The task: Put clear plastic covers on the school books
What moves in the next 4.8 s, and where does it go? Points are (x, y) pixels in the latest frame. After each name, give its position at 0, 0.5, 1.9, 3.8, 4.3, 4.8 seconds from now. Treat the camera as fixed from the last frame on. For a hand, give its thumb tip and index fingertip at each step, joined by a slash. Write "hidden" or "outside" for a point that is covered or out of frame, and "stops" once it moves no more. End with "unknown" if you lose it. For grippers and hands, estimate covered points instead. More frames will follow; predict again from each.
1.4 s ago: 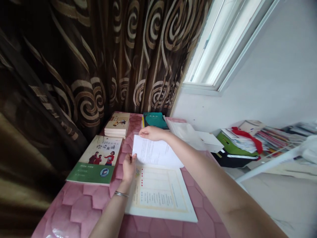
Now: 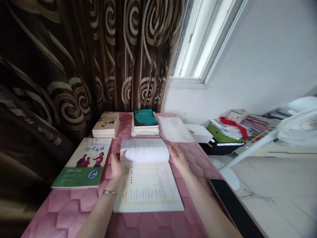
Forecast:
blue math textbook in clear plastic cover: (147, 171) (146, 170) (145, 169) hidden (128, 168) (127, 168)
right hand: (170, 147)/(169, 146) (164, 152)/(167, 147) (155, 164)/(158, 157) (151, 189)/(153, 184) (162, 179)/(157, 171) (164, 172)/(160, 165)

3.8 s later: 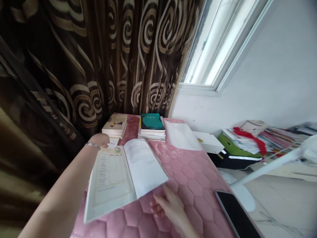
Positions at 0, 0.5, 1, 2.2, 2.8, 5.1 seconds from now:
blue math textbook in clear plastic cover: hidden (133, 167) (132, 168) (133, 168) (132, 168) (160, 171)
right hand: (154, 191)/(155, 186) (165, 183)/(161, 174) (168, 176)/(164, 169) (166, 164)/(164, 153) (165, 160)/(163, 150) (190, 164)/(188, 165)

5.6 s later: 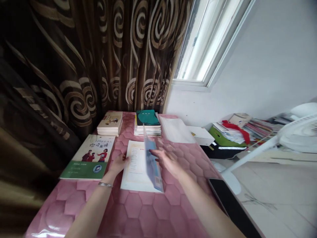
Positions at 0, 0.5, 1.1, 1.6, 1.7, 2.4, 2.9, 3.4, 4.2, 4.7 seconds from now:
blue math textbook in clear plastic cover: (144, 165) (140, 164) (142, 165) (142, 165) (142, 165) (142, 165) (142, 165) (142, 165) (143, 165) (152, 152)
left hand: (129, 158)/(126, 159) (126, 159)/(124, 155) (136, 171)/(133, 159) (133, 168)/(132, 159) (130, 164)/(132, 160) (130, 183)/(129, 169) (130, 185)/(128, 170) (131, 185)/(127, 171) (133, 162)/(131, 164) unknown
right hand: (163, 150)/(151, 151) (135, 181)/(134, 166) (139, 179)/(141, 165) (148, 151)/(150, 145) (146, 156)/(148, 149) (132, 181)/(128, 169) (126, 147)/(128, 141) (146, 195)/(148, 176) (139, 185)/(137, 172) (162, 158)/(156, 165)

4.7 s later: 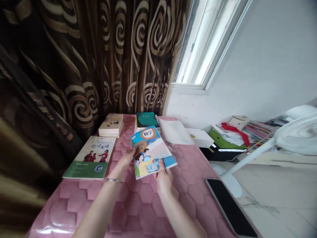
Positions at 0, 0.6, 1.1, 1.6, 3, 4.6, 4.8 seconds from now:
blue math textbook in clear plastic cover: (151, 153) (146, 156) stops
right hand: (160, 158)/(155, 164) (162, 166)/(161, 163) (160, 163)/(157, 157) (160, 163)/(156, 157) (147, 176)/(145, 176) (145, 177)/(144, 176) (159, 177)/(157, 176)

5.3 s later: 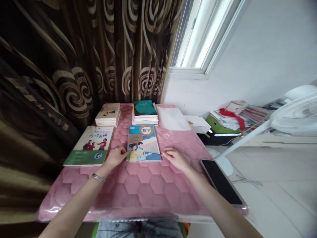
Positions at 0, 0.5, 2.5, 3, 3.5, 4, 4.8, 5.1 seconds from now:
left hand: (128, 153)/(126, 155) (134, 150)/(133, 149) (125, 142)/(124, 143) (123, 143)/(124, 143) (136, 150)/(137, 150) (129, 150)/(129, 151) (123, 150)/(124, 152) (125, 146)/(124, 148)
right hand: (163, 153)/(161, 155) (155, 149)/(154, 148) (163, 141)/(163, 143) (165, 141)/(164, 142) (138, 151)/(137, 150) (154, 149)/(152, 149) (166, 148)/(162, 148) (166, 143)/(164, 144)

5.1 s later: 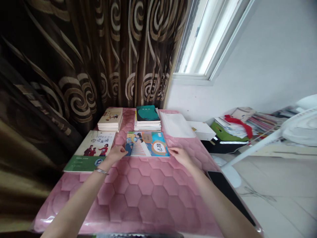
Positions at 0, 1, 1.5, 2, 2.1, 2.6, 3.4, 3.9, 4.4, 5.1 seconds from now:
blue math textbook in clear plastic cover: (147, 143) (142, 157) (142, 157) (147, 149) stops
left hand: (126, 153)/(125, 154) (123, 140)/(123, 138) (128, 151)/(122, 146) (132, 142)/(131, 139) (132, 142)/(131, 140) (133, 156)/(136, 153) (133, 165)/(136, 156) (142, 170)/(145, 172) (134, 170)/(135, 172) (131, 162)/(132, 164)
right hand: (169, 150)/(167, 152) (161, 151)/(163, 156) (154, 153)/(160, 156) (158, 150)/(160, 151) (158, 150)/(160, 150) (161, 151)/(160, 149) (163, 154)/(160, 152) (144, 171)/(143, 169) (157, 169)/(155, 168) (162, 163)/(163, 167)

